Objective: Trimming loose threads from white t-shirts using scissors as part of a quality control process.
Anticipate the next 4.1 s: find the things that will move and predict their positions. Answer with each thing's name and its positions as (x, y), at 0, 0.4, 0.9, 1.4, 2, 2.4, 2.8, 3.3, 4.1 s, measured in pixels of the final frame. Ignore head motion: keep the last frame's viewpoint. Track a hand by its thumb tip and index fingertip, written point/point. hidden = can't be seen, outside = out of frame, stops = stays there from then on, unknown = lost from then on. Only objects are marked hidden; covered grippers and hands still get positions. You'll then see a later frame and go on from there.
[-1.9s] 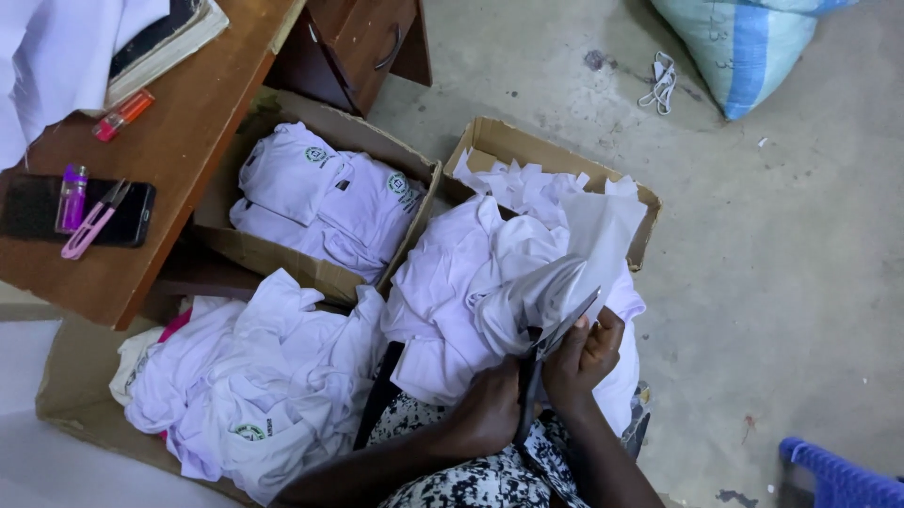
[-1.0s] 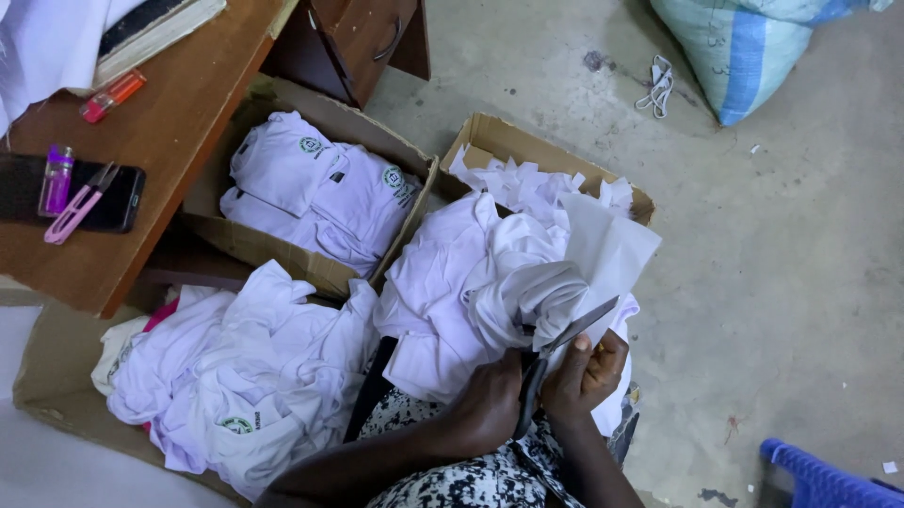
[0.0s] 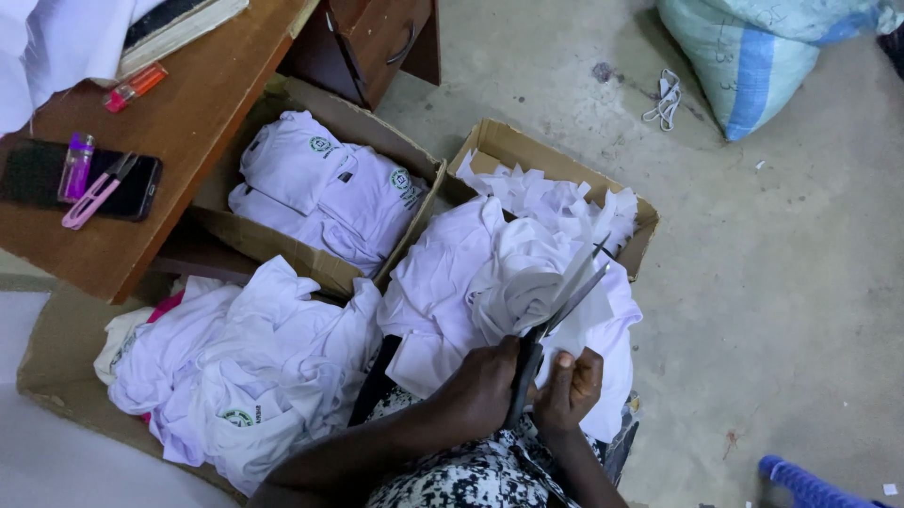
large black-handled scissors: (544, 332) (478, 357) (449, 383) (478, 381) (484, 393) (492, 397) (499, 394) (493, 387) (494, 402)
white t-shirt with green logo: (520, 282) (527, 291) (545, 288) (540, 295) (532, 297) (534, 299) (534, 300) (537, 302) (557, 300)
white embroidery backing piece: (579, 303) (571, 337) (595, 357) (575, 367) (573, 378) (567, 389) (561, 390) (571, 385) (644, 362)
left hand: (533, 388)/(524, 374) (422, 354)/(421, 336) (417, 407)/(411, 389) (434, 419)/(429, 403) (454, 426)/(442, 409) (464, 438)/(445, 424) (469, 434)/(453, 421) (434, 399)/(440, 385) (468, 432)/(449, 412)
right hand: (567, 360)/(567, 352) (627, 344)/(590, 325) (595, 359)/(588, 355) (574, 385)/(571, 371) (553, 395)/(554, 375) (550, 406)/(549, 379) (543, 421)/(544, 395) (564, 396)/(570, 354) (635, 376)/(615, 374)

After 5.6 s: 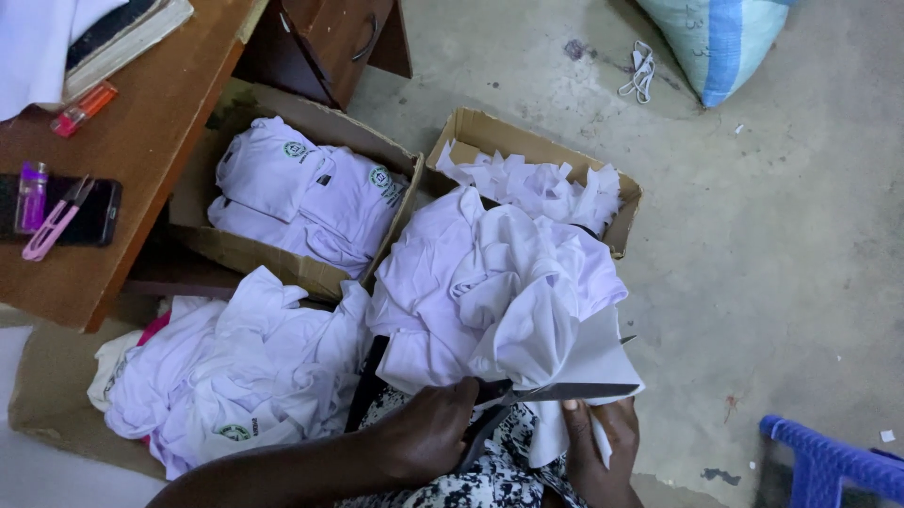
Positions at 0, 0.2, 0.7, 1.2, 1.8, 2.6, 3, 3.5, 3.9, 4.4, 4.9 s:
large black-handled scissors: (511, 395) (507, 394) (504, 394) (467, 399) (496, 393) (499, 405) (492, 392) (515, 267) (213, 285) (383, 286) (501, 287)
white t-shirt with green logo: (523, 299) (524, 298) (529, 304) (533, 301) (531, 302) (523, 308) (525, 300) (517, 306) (392, 279) (155, 420) hidden
white embroidery backing piece: (593, 374) (582, 379) (595, 391) (619, 387) (598, 399) (573, 420) (553, 406) (567, 391) (622, 367) (597, 375) (603, 385)
white t-shirt with green logo: (421, 279) (421, 279) (421, 279) (421, 279) (421, 279) (421, 279) (421, 279) (421, 279) (421, 279) (421, 279) (522, 289)
left hand: (479, 436)/(470, 414) (481, 435)/(469, 420) (442, 409)/(443, 391) (418, 430)/(418, 416) (446, 433)/(441, 416) (442, 433)/(448, 420) (461, 434)/(458, 429) (502, 306)/(489, 271) (318, 332)/(321, 291) (367, 309)/(362, 277) (484, 324)/(473, 304)
right hand: (575, 402)/(564, 382) (562, 404)/(556, 389) (605, 385)/(588, 362) (622, 370)/(608, 358) (593, 387)/(591, 387) (560, 413)/(556, 397) (535, 403)/(539, 403) (574, 390)/(595, 390) (638, 331)/(638, 324) (580, 328)/(583, 322) (615, 325)/(609, 326)

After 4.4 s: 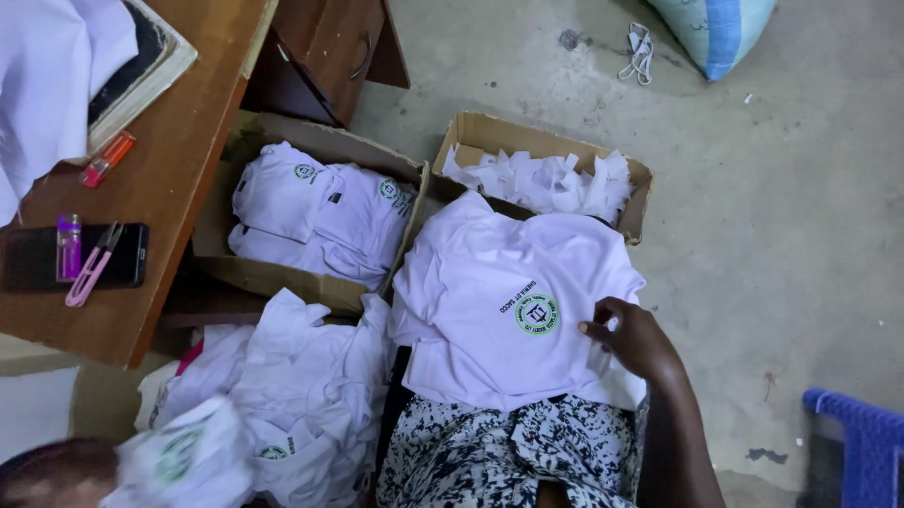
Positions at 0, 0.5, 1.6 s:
large black-handled scissors: (391, 307) (509, 295) (520, 409)
white t-shirt with green logo: (511, 303) (527, 294) (542, 288)
left hand: (379, 331)/(371, 300) (496, 333)/(483, 315) (494, 425)/(487, 405)
right hand: (592, 328)/(595, 322) (628, 321)/(623, 323) (612, 314)/(603, 310)

